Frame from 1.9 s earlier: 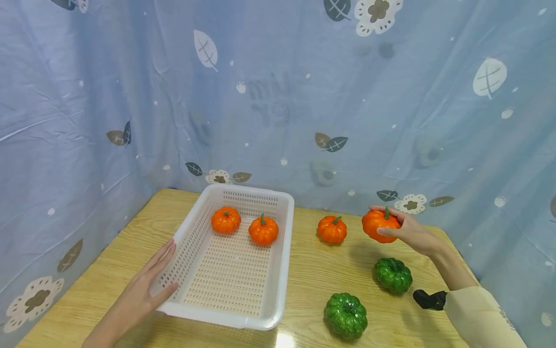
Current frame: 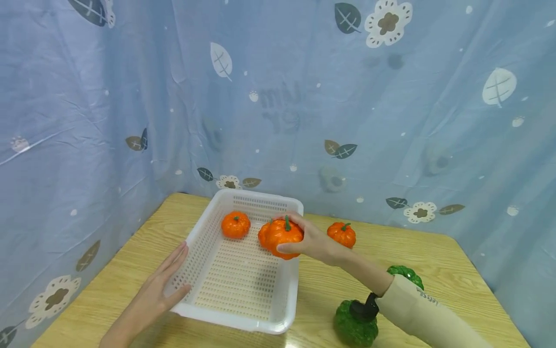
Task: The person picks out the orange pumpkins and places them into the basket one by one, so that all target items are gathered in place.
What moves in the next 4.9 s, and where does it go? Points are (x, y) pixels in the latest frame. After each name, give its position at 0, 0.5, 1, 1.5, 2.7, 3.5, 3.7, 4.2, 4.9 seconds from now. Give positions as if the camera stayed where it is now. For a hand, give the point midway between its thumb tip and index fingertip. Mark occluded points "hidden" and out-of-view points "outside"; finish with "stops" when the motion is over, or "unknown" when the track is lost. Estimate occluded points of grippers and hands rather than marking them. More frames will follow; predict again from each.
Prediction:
orange pumpkin: (284, 238) (248, 259) (230, 274) (220, 275) (212, 282) stops
right hand: (275, 235) (243, 257) (222, 269) (213, 276) (209, 282) (213, 279) (218, 277) (215, 277) (236, 262)

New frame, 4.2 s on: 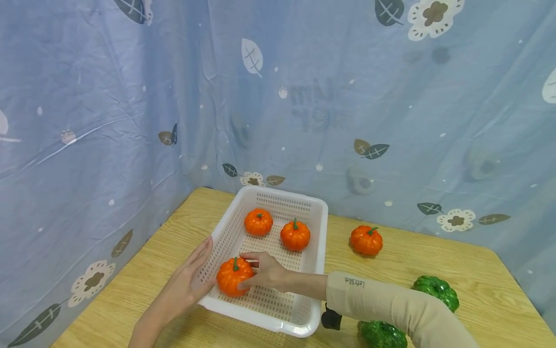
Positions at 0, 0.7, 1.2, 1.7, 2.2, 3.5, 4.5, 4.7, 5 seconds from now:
orange pumpkin: (366, 241) (366, 241) (366, 241) (366, 241) (366, 241) (364, 241) (370, 228) (366, 221) (361, 216)
right hand: (239, 273) (260, 260) (305, 241) (366, 237) (375, 222) (364, 235) (365, 223) (362, 217) (357, 212)

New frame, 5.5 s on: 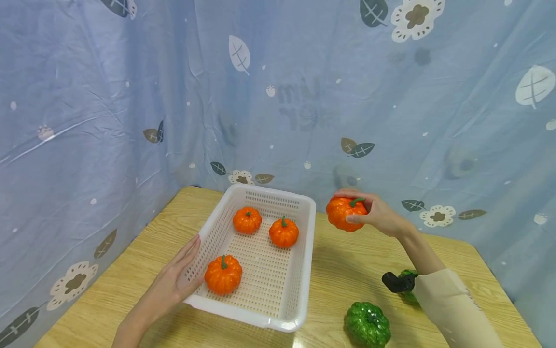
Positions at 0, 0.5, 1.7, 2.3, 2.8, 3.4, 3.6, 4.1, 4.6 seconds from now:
orange pumpkin: (346, 213) (338, 222) (297, 259) (268, 272) (265, 277) (266, 281) (265, 281) (267, 280) (269, 285)
right hand: (342, 209) (334, 218) (291, 258) (262, 271) (257, 277) (261, 282) (261, 282) (263, 281) (264, 286)

